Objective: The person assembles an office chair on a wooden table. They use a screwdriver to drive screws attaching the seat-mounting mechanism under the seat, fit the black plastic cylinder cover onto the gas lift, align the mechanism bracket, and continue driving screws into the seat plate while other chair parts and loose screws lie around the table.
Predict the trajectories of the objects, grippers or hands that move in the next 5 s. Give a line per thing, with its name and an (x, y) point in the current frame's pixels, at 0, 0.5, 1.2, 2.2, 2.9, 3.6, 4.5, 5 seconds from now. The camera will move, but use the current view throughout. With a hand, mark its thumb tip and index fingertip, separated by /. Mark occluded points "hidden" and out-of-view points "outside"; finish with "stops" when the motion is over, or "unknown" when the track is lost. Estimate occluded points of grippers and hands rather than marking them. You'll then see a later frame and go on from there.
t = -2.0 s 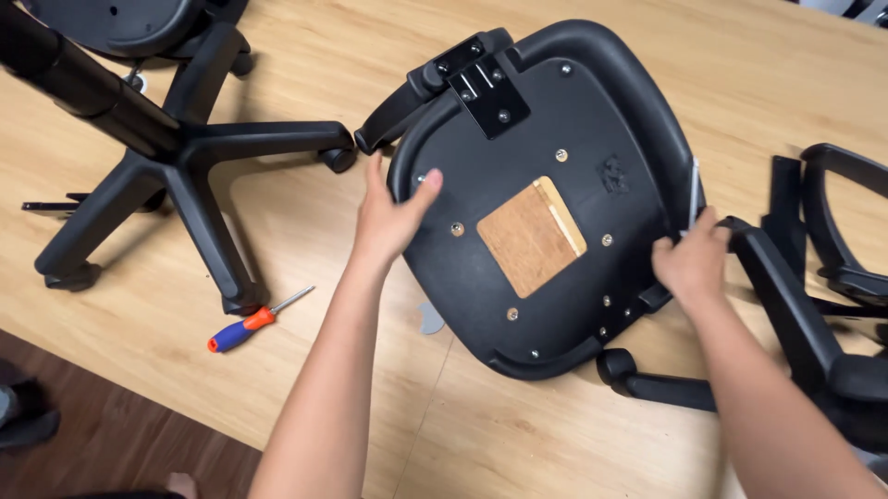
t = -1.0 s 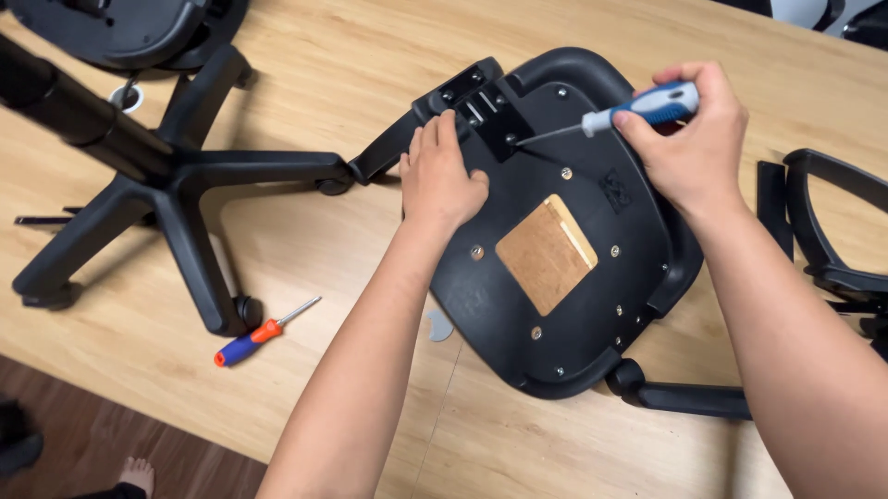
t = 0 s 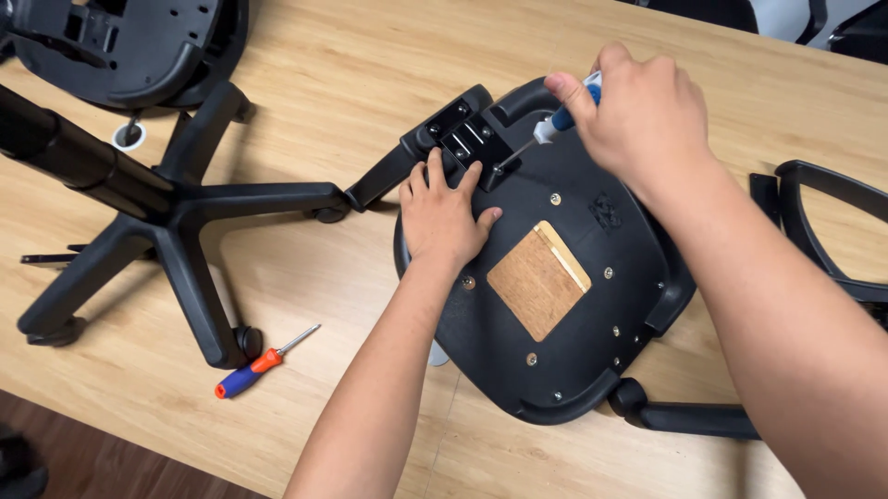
blue and white screwdriver: (558, 123) (554, 125) (530, 121) (541, 115) (539, 110) (491, 119) (547, 91) (554, 82)
left hand: (498, 214)/(475, 162) (508, 175)/(507, 135) (513, 151)/(519, 149) (533, 162)/(510, 150) (516, 152)/(519, 138) (521, 147)/(492, 139) (537, 158)/(516, 144) (503, 168)/(495, 155)
right hand: (551, 96)/(599, 74) (555, 106)/(571, 88) (525, 115)/(541, 94) (530, 122)/(541, 66) (547, 114)/(538, 74) (506, 145)/(519, 72) (532, 106)/(541, 59) (554, 60)/(570, 39)

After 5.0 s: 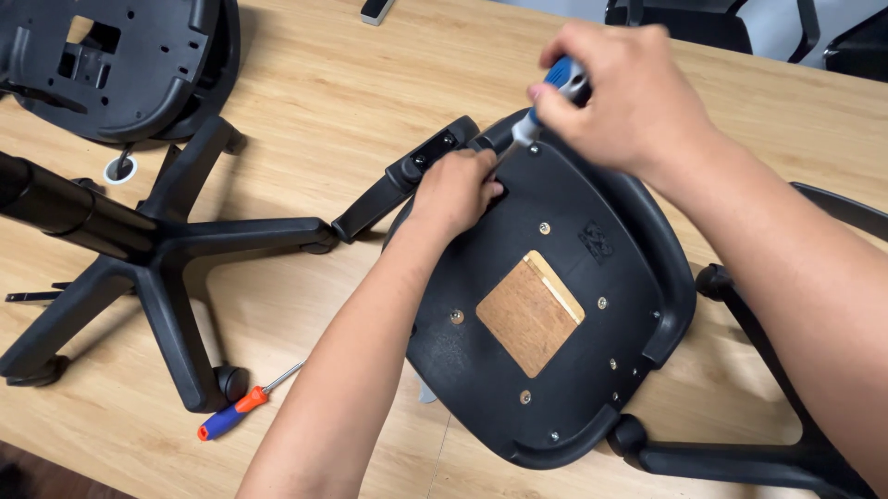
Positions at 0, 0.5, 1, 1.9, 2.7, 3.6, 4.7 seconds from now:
blue and white screwdriver: (540, 114) (510, 110) (496, 123) (493, 129) (481, 130) (486, 134) (487, 107)
black loop armrest with metal bracket: (408, 172) (404, 166) (392, 180) (380, 185) stops
left hand: (496, 193)/(487, 181) (390, 161)/(403, 172) (463, 196)/(425, 168) (463, 195)/(424, 172) (466, 197)/(426, 174) (466, 165)/(468, 160) (476, 159)/(470, 146)
right hand: (538, 92)/(555, 69) (508, 85)/(525, 67) (495, 98)/(518, 80) (487, 98)/(534, 91) (470, 113)/(494, 89) (465, 117)/(475, 64) (484, 103)/(477, 61)

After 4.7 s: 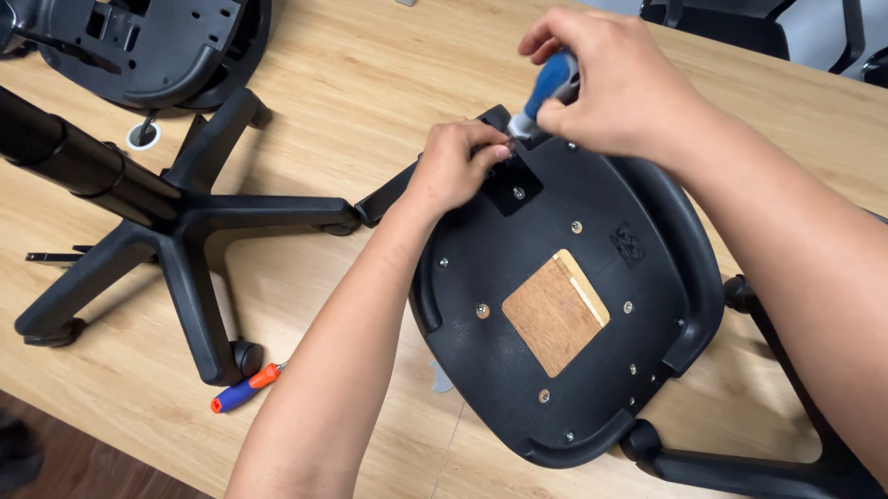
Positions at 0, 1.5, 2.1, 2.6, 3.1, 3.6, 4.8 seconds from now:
blue and white screwdriver: (538, 103) (575, 104) (570, 98) stops
left hand: (513, 156)/(507, 141) (502, 178)/(477, 164) (449, 109)/(465, 123) (502, 175)/(486, 143) (508, 188)/(502, 150) (510, 188)/(504, 150) (544, 132)/(546, 132)
right hand: (536, 98)/(534, 54) (586, 79)/(600, 61) (586, 76)/(601, 60) (581, 70)/(603, 53) (578, 70)/(601, 55) (562, 68)/(605, 60) (572, 112)/(567, 88)

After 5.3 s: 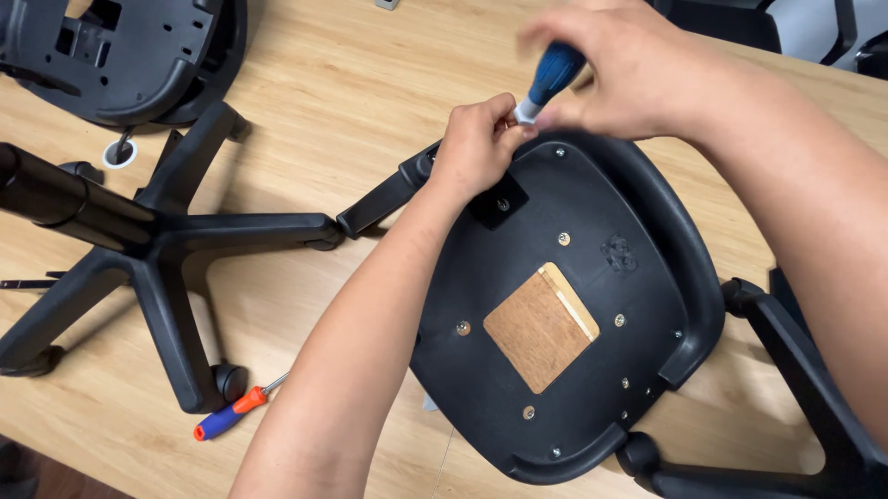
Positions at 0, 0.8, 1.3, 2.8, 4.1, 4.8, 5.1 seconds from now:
blue and white screwdriver: (542, 89) (545, 98) (540, 98) (539, 101) (529, 110) (529, 131) (545, 194)
left hand: (533, 132)/(510, 131) (533, 140)/(513, 137) (524, 149)/(513, 136) (527, 142)/(526, 131) (531, 146)/(511, 137) (513, 215)/(481, 164) (493, 241)/(470, 193)
right hand: (543, 109)/(544, 52) (552, 101)/(550, 78) (543, 112)/(536, 75) (547, 115)/(536, 91) (524, 93)/(556, 83) (548, 124)/(540, 116) (579, 181)/(551, 181)

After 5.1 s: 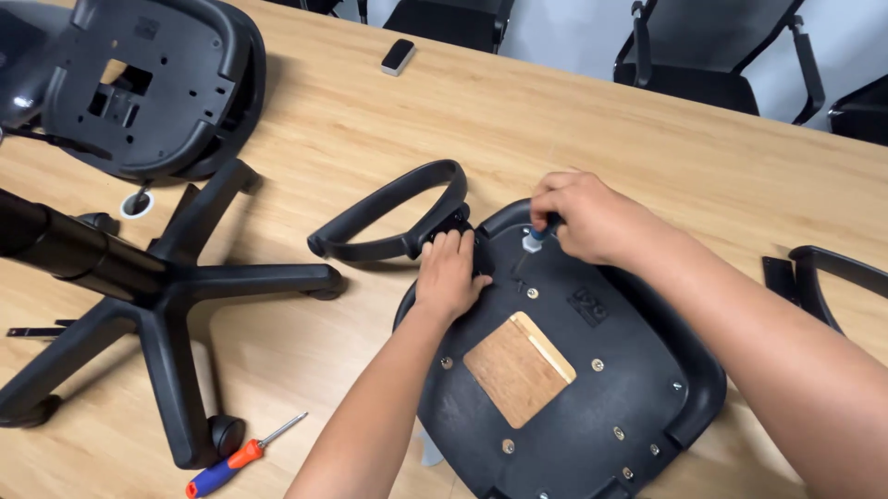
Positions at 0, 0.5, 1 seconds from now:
blue and white screwdriver: (537, 237) (532, 242) (555, 289)
left hand: (489, 279)/(468, 234) (501, 287)/(492, 268) (466, 282)/(472, 285)
right hand: (567, 226)/(542, 225) (555, 249)/(534, 233) (571, 322)/(566, 286)

